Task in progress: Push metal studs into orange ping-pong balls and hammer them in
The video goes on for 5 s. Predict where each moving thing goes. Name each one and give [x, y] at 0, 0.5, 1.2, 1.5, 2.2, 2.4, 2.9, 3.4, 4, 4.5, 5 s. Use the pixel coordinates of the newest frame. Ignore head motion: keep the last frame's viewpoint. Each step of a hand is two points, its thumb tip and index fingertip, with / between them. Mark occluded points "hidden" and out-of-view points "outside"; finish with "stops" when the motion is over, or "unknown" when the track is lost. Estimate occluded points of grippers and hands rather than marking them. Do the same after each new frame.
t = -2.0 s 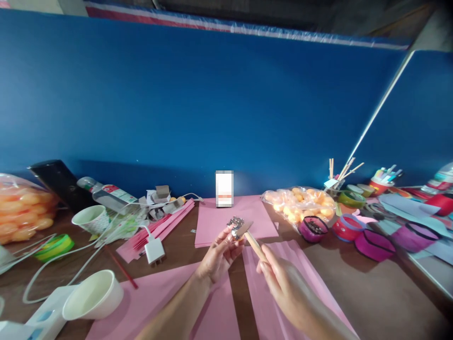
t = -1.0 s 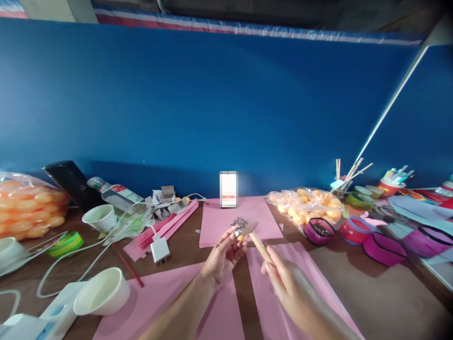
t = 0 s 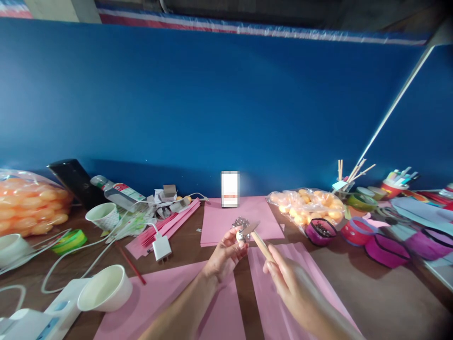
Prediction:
left hand: [244, 244]/[241, 226] [244, 241]/[239, 222] [239, 235]/[241, 227] [238, 235]/[242, 232] [238, 235]/[245, 236] [236, 233]/[245, 234] [235, 231]/[248, 236] [233, 230]/[246, 236] [237, 234]/[240, 227] [240, 237]/[240, 228] [241, 238]/[239, 229]

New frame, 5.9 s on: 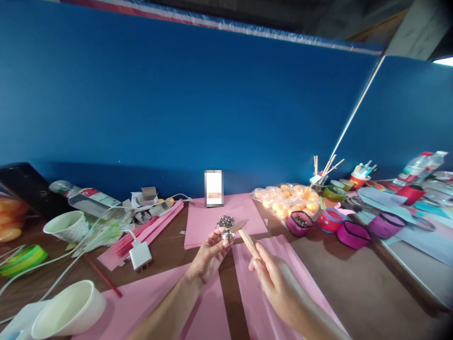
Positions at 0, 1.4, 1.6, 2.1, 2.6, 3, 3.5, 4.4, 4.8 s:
left hand: [227, 242]/[225, 229] [225, 240]/[224, 227] [225, 239]/[223, 227] [223, 237]/[222, 227] [223, 237]/[222, 222] [225, 240]/[223, 226] [227, 240]/[224, 226] [226, 239]/[224, 225] [220, 234]/[225, 225]

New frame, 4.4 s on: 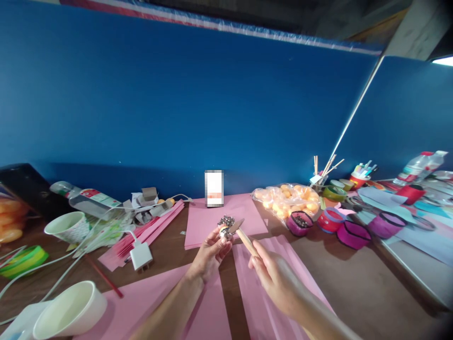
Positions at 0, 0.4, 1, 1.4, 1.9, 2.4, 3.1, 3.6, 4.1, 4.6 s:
hammer with light wooden handle: [250, 246] [250, 245] [248, 248] [249, 246] [248, 247] [252, 244] [251, 244] [251, 246] [277, 240] [291, 246]
left hand: [226, 239]/[225, 225] [221, 234]/[225, 225] [225, 237]/[224, 228] [225, 238]/[224, 231] [221, 234]/[224, 230] [221, 233]/[224, 225] [223, 235]/[226, 232] [222, 234]/[224, 230] stops
right hand: [258, 258]/[249, 242] [257, 257]/[249, 240] [256, 260]/[248, 242] [254, 259]/[246, 241] [256, 262]/[249, 242] [257, 257]/[249, 239] [255, 259]/[248, 239] [255, 255]/[247, 238] [277, 241]/[270, 230] [289, 245]/[281, 236]

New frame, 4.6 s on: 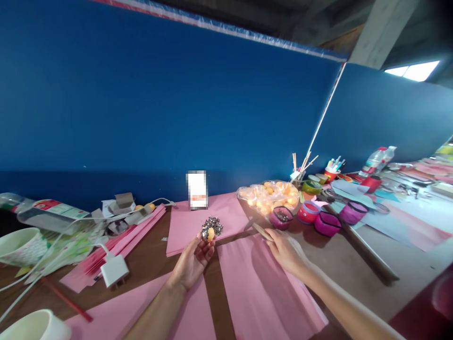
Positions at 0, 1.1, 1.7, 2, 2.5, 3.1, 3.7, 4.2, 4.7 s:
hammer with light wooden handle: [273, 241] [275, 241] [277, 242] [285, 245] stops
pink paper sheet: [263, 290] [263, 290] [263, 290] [263, 290] [263, 290] [263, 290] [265, 295] [280, 300] [286, 299]
right hand: [272, 241]/[264, 232] [271, 237]/[263, 231] [269, 235]/[261, 228] [249, 231]/[241, 227] [207, 210]/[202, 208] [228, 223]/[221, 219] [265, 287]/[258, 260] [282, 292]/[271, 264] [313, 257]/[303, 245]

